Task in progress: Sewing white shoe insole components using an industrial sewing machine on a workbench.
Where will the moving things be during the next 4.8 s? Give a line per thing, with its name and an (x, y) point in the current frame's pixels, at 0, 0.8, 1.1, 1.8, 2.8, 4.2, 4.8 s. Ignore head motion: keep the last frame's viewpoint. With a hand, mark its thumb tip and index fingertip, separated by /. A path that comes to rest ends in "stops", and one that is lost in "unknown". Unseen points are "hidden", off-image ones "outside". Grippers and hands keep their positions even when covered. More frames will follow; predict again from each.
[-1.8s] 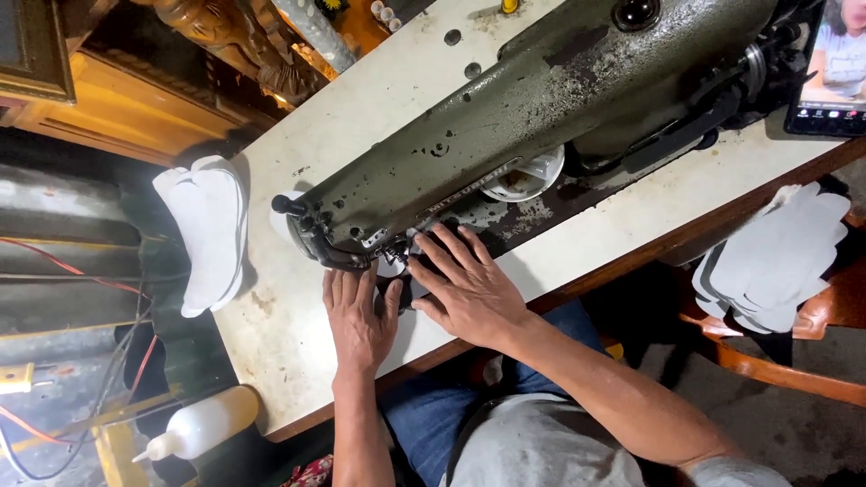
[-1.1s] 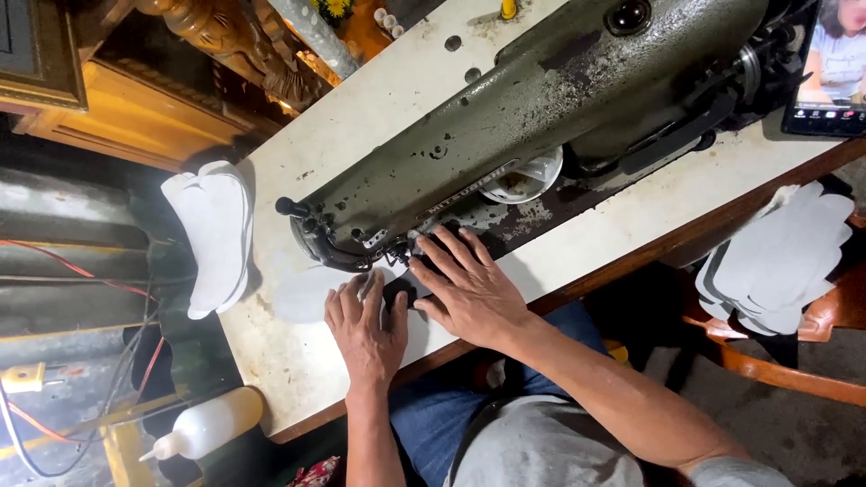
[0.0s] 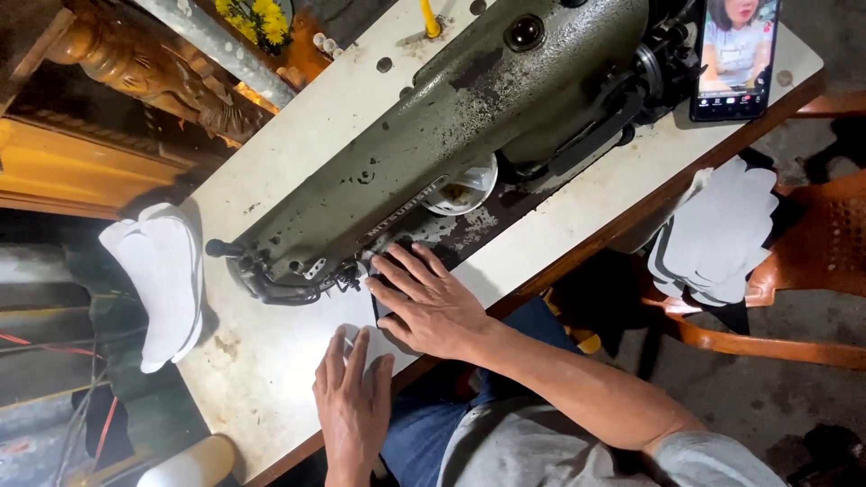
white shoe insole: (346, 314) (371, 332) (370, 329) (367, 325) (369, 317) (362, 305) (358, 302)
left hand: (388, 360)/(366, 331) (414, 398)/(393, 367) (408, 400)/(385, 367) (408, 389)/(381, 359) (409, 379)/(381, 350) (402, 360)/(375, 335) (398, 355)/(365, 329)
right hand: (378, 324)/(366, 279) (387, 312)/(368, 283) (388, 311)/(368, 283) (390, 311)/(367, 282) stops

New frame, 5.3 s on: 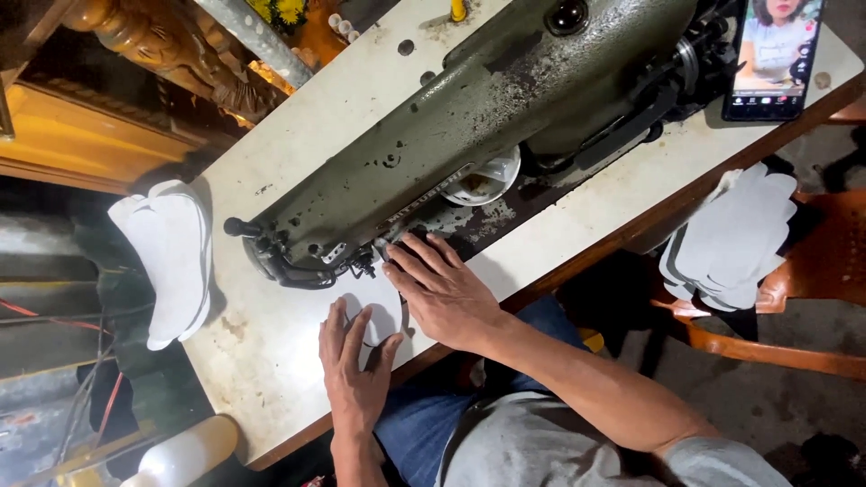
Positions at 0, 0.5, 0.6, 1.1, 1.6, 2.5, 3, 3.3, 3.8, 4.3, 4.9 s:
white shoe insole: (368, 287) (368, 283) (367, 281) (361, 285) (364, 279) (364, 277) (361, 276) (360, 275) (361, 269) (354, 277) (305, 262)
left hand: (398, 338)/(368, 309) (396, 332)/(365, 301) (397, 331)/(364, 299) (393, 324)/(356, 294) (390, 319)/(355, 291) (385, 310)/(354, 279) (381, 306)/(351, 277) (379, 305)/(348, 276) (367, 298)/(348, 278) (372, 294)/(337, 255) (361, 292)/(345, 286)
right hand: (404, 299)/(385, 268) (405, 299)/(389, 272) (406, 302)/(391, 276) (479, 307)/(463, 292) (585, 270)/(595, 238) (761, 68)/(822, 30) (807, 68)/(811, 32) (805, 69)/(808, 30) (801, 110)/(829, 60) (463, 310)/(450, 286) (382, 311)/(383, 280)

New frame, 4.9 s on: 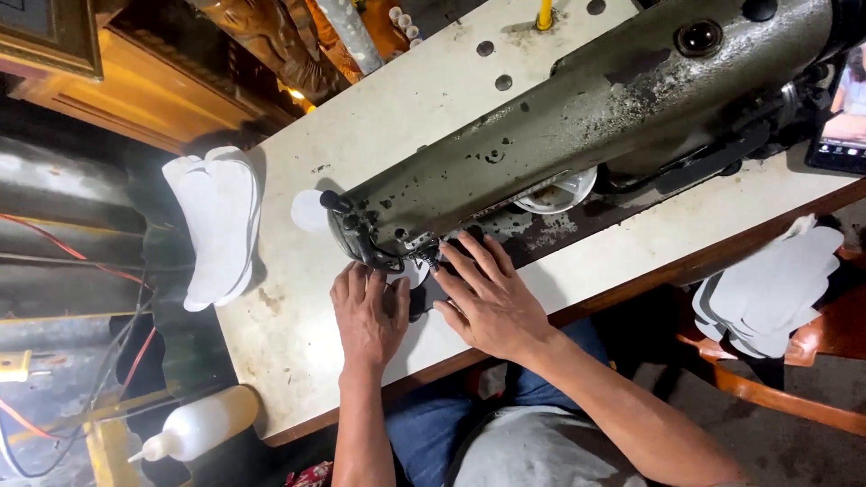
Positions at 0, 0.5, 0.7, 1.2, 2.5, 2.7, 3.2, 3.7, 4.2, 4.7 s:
white shoe insole: (359, 243) (340, 248) (339, 254) (340, 278) (404, 306) (417, 317) (433, 314) (433, 311) (435, 304) (440, 300)
left hand: (405, 282)/(389, 274) (414, 285)/(390, 270) (413, 286)/(389, 269) (416, 292)/(382, 268) (441, 383)/(404, 346) (463, 398)/(428, 357) (476, 394)/(457, 365) (483, 388)/(449, 341) (481, 381)/(447, 333) (479, 375)/(446, 325)
right hand: (432, 303)/(435, 273) (437, 306)/(432, 271) (438, 306)/(434, 273) (438, 309)/(434, 274) (449, 299)/(438, 267) (452, 297)/(441, 266) (460, 290)/(445, 266) (457, 291)/(446, 270) (467, 295)/(481, 305) (475, 298)/(470, 295)

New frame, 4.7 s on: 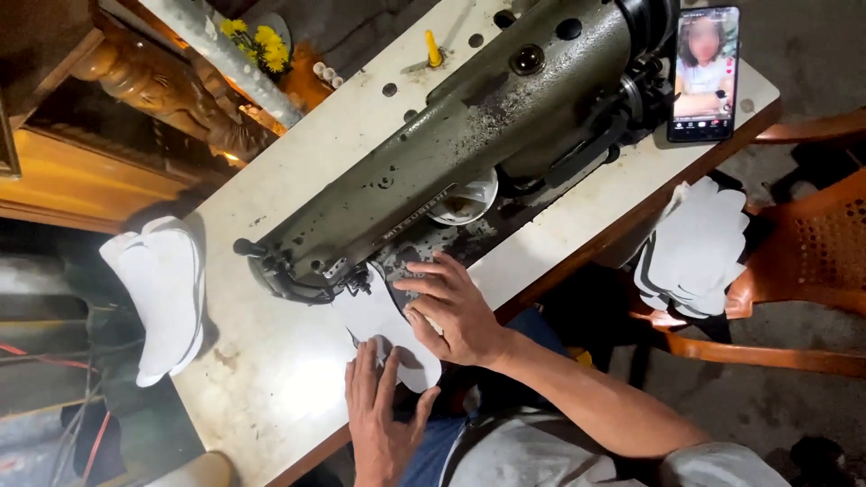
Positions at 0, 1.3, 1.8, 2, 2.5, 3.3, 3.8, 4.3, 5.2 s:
white shoe insole: (383, 325) (377, 304) (374, 317) (365, 313) (352, 320) (356, 311) (367, 314) (369, 314) (339, 297)
white shoe insole: hidden (690, 250) (678, 262) (681, 251) (724, 248) (399, 409) (418, 330) (433, 347) (458, 402)
left hand: (436, 388)/(394, 347) (422, 375)/(385, 332) (416, 367)/(379, 329) (412, 368)/(375, 332) (403, 370)/(366, 337) (401, 372)/(378, 339) (405, 355)/(380, 331) (400, 353)/(379, 329) (382, 351)/(365, 328)
right hand: (409, 315)/(409, 313) (645, 278)/(678, 260) (660, 274)/(660, 266) (683, 267)/(684, 264) (782, 244)/(801, 243) outside/(404, 466) (434, 432)/(409, 350) (445, 375)/(425, 342) (454, 383)/(431, 373)

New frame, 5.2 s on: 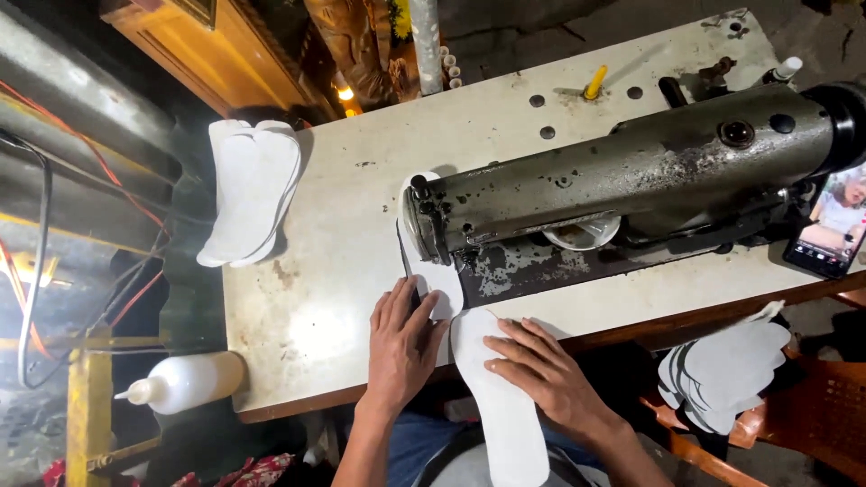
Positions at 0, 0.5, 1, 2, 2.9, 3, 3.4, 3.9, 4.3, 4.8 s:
white shoe insole: (425, 257) (422, 246) (425, 240) (419, 202) (409, 213) (409, 211) (411, 207) (408, 200) (409, 190) (407, 181)
white shoe insole: (501, 399) (483, 390) (475, 376) (477, 372) (458, 364) (456, 363) (451, 354) (448, 349) (449, 346) (444, 342)
left hand: (443, 323)/(437, 295) (445, 315)/(437, 292) (438, 312)/(442, 297) (440, 298)/(433, 275) (431, 288)/(424, 266) (429, 287)/(423, 265) (433, 284)/(424, 262) (427, 278)/(423, 259) (424, 271)/(420, 255) (409, 247)/(392, 205)
right hand: (501, 380)/(485, 362) (480, 366)/(467, 350) (475, 343)/(459, 336) (481, 355)/(471, 332) (472, 343)/(450, 327) (469, 344)/(450, 326) (469, 331)/(446, 322) (473, 324)/(442, 315) (480, 323)/(443, 309) (480, 336)/(444, 304)

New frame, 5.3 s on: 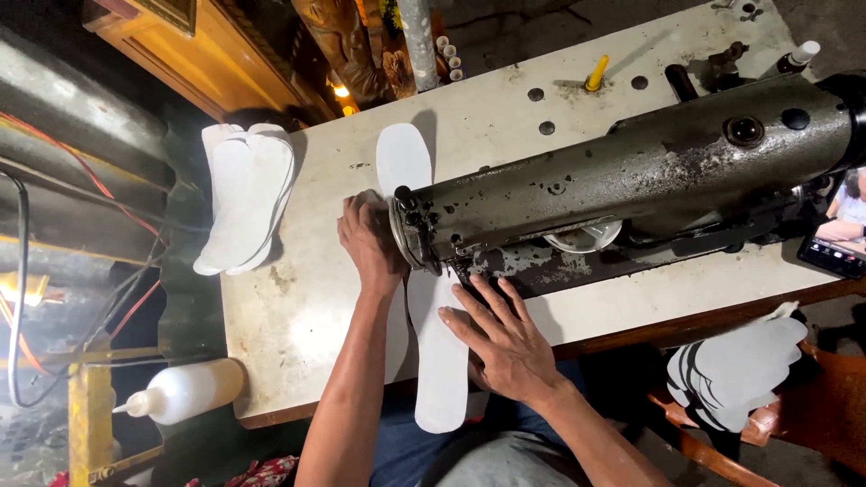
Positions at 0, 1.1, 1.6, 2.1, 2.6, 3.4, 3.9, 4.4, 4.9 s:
white shoe insole: (403, 176) (258, 199) stops
white shoe insole: (441, 348) (444, 341) (454, 338) (458, 321) (464, 321) (448, 307) (441, 301) (440, 290) (442, 287)
left hand: (396, 226)/(380, 206) (330, 272)/(316, 248) (470, 382)/(448, 315) (478, 392)/(448, 323) (486, 387)/(461, 326) (477, 373)/(446, 314) (461, 364)/(445, 311) (459, 350)/(432, 296) (456, 343)/(426, 285)
right hand: (476, 341)/(442, 310) (462, 349)/(446, 317) (478, 328)/(467, 301) (481, 329)/(474, 303) (482, 339)/(474, 308) (476, 329)/(466, 304) (464, 330)/(456, 299) (456, 337)/(451, 296) (455, 334)/(449, 293)

